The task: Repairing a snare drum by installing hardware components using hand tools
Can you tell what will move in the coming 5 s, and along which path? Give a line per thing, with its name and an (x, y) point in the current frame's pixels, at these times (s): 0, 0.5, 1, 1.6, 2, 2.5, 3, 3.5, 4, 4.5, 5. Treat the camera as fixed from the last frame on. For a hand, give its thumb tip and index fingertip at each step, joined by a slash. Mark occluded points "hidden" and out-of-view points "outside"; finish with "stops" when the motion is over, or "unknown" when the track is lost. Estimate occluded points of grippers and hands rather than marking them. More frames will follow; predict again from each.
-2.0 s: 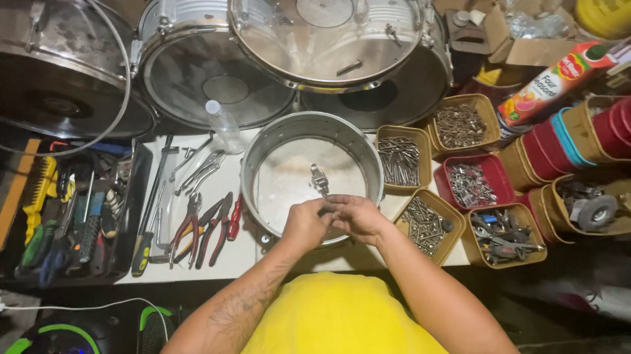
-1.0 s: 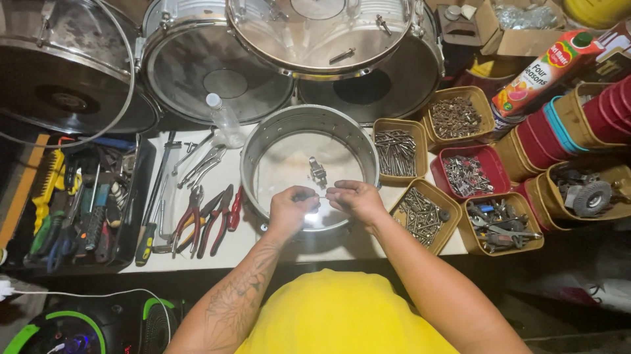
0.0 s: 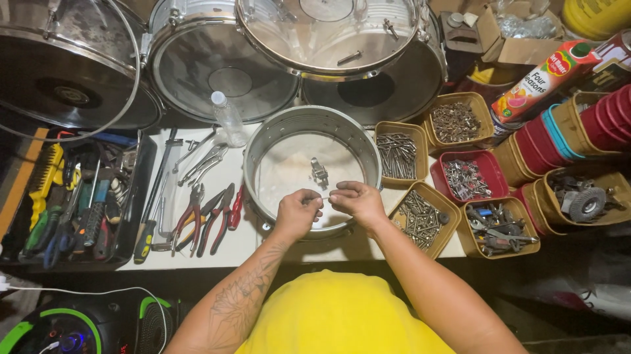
thin silver screw: (325, 199) (324, 199) (324, 201) (324, 202) (326, 201) (327, 202) (327, 201) (326, 202) (326, 201) (328, 201) (351, 220)
left hand: (320, 200)/(320, 199) (319, 200)/(319, 198) (321, 202)/(321, 197) (323, 203)/(320, 197) (324, 201)/(323, 196) (326, 203)/(325, 197) (325, 203)/(323, 197) (323, 203)/(322, 197) (324, 204)/(323, 198) (324, 204)/(322, 197) (306, 195)/(310, 192)
right hand: (331, 198)/(339, 186) (328, 200)/(337, 187) (329, 204)/(337, 188) (329, 207)/(334, 188) (331, 205)/(339, 187) (331, 200)/(337, 189) (333, 195)/(334, 188) (330, 201)/(331, 199) (327, 202)/(330, 207) (348, 180)/(334, 203) (366, 200)/(355, 212)

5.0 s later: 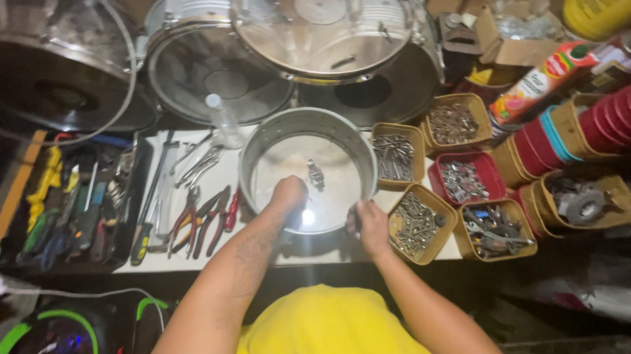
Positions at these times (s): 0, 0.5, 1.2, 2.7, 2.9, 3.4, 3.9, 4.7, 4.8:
thin silver screw: (344, 221) (370, 244) hidden (341, 231) hidden hidden hidden hidden hidden
left hand: (302, 196)/(306, 192) (358, 244)/(365, 243) (338, 227)/(341, 224) (342, 231)/(342, 228) (368, 228)/(368, 228) (381, 227)/(389, 222) (379, 223)/(377, 223) (369, 229)/(371, 226) (369, 229)/(369, 226)
right hand: (360, 201)/(350, 213) (382, 233)/(364, 257) (346, 235)/(346, 231) (377, 244)/(375, 242) (435, 244)/(433, 237) (510, 223)/(505, 219) (499, 190)/(494, 193) (472, 169)/(470, 175) (469, 174)/(472, 177)

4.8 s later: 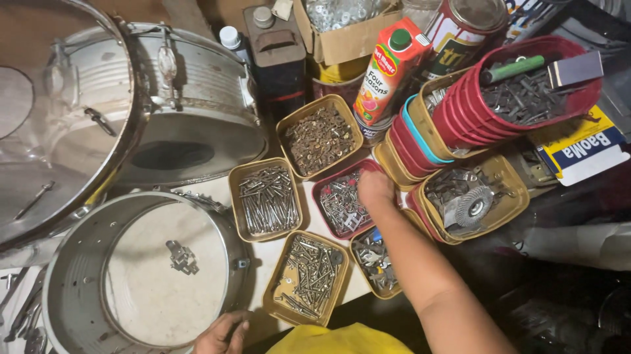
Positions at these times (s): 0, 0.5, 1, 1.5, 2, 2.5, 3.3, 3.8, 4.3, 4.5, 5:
thin silver screw: hidden hidden hidden (314, 258) (305, 263) (305, 272) (287, 280) (269, 297) (209, 339) outside outside
small silver nut: hidden hidden hidden (328, 251) (315, 266) (312, 272) (296, 270) (281, 285) (228, 320) (198, 344) outside
left hand: (248, 323)/(250, 316) (240, 328)/(243, 318) (255, 319)/(259, 310) (313, 274)/(311, 269) (306, 281)/(304, 278) (307, 286)/(303, 282) (295, 288)/(285, 274) (274, 306)/(263, 295) outside/(194, 353) outside outside
right hand: (366, 187)/(371, 189) (367, 189)/(369, 194) (357, 195)/(357, 197) (327, 251)/(325, 252) (317, 268)/(315, 264) (314, 278)/(308, 272) (297, 274)/(295, 271) (280, 287)/(276, 288) (231, 316)/(232, 318) (201, 335)/(202, 335) outside

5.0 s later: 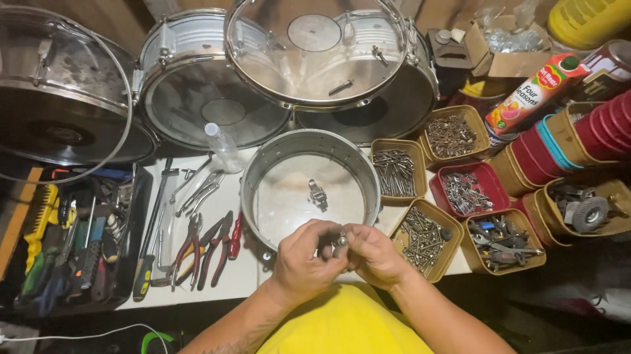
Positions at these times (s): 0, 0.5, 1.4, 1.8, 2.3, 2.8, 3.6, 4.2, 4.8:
chrome snare strainer with lever: (317, 196) (317, 196) (317, 196) (317, 196) (305, 190) (316, 191) (328, 231) (332, 245) (319, 203)
thin silver screw: (337, 243) (346, 245) (335, 258) (281, 251) (231, 267) (296, 212) (297, 247) (295, 259) (305, 229)
left hand: (344, 244)/(340, 228) (350, 247)/(346, 229) (331, 260)/(329, 259) (278, 252)/(276, 249) (230, 270)/(226, 264) (292, 215)/(290, 213) (309, 245)/(305, 236) (308, 251)/(312, 246) (313, 242)/(300, 215)
right hand: (347, 237)/(334, 243) (354, 237)/(346, 241) (358, 255)/(354, 256) (337, 199)/(334, 203) (302, 195)/(314, 207) (318, 215)/(314, 218) (330, 247)/(304, 232) (325, 255)/(310, 254) (325, 222)/(316, 229)

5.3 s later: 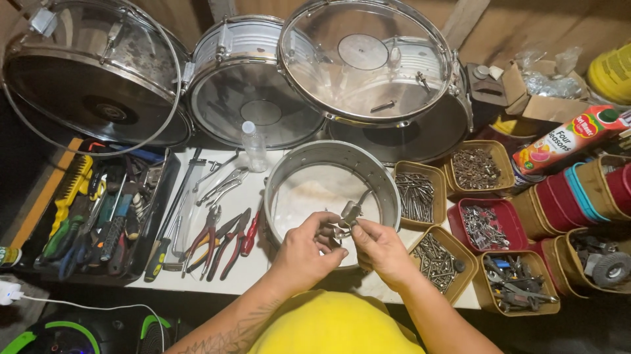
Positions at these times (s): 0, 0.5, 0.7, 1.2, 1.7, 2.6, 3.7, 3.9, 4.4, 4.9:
chrome snare strainer with lever: (348, 216) (345, 222) (341, 226) (334, 240) (332, 234) (327, 217) (332, 216) stops
thin silver screw: (336, 234) hidden hidden hidden hidden (303, 235) (350, 232) stops
left hand: (345, 253)/(340, 221) (340, 252)/(341, 235) (337, 251)/(338, 242) (336, 259)/(336, 249) (331, 251)/(325, 253) (296, 234)/(301, 230) (344, 232)/(350, 230) (344, 233)/(351, 230) (338, 231)/(342, 228) (339, 235)/(342, 230)
right hand: (354, 230)/(339, 227) (348, 237)/(334, 230) (344, 237)/(337, 235) (334, 257)/(332, 251) (336, 253)/(336, 250) (340, 224)/(344, 223) (359, 230)/(356, 215) (359, 229)/(359, 215) (351, 236)/(357, 216) (352, 232)/(354, 219)

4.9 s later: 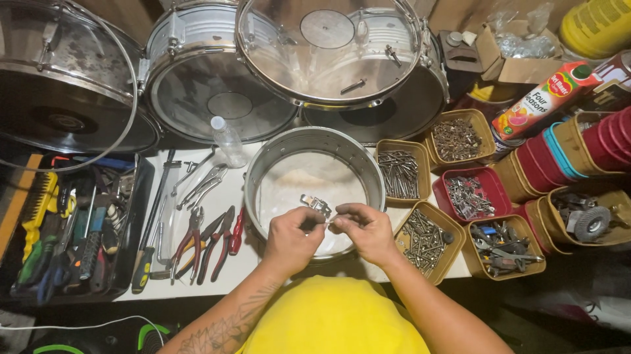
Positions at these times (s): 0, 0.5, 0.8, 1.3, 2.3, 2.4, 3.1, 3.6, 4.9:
chrome snare strainer with lever: (315, 205) (315, 205) (315, 205) (315, 205) (315, 205) (315, 205) (327, 187) (320, 190) (320, 190)
thin silver screw: (329, 221) (340, 236) (323, 213) (319, 215) hidden hidden hidden hidden hidden
left hand: (321, 227)/(324, 221) (332, 240)/(338, 239) (317, 214)/(320, 217) (318, 214)/(320, 215) (309, 216)/(314, 210) (316, 224)/(325, 214) (320, 185)/(333, 184) (237, 213)/(234, 208) unknown
right hand: (335, 222)/(336, 208) (349, 194)/(327, 200) (380, 194)/(335, 190) (379, 197)/(347, 181) (407, 218)/(383, 217) (411, 233)/(395, 231) (452, 275)/(439, 272) (390, 239)/(392, 227) (328, 272)/(327, 262)

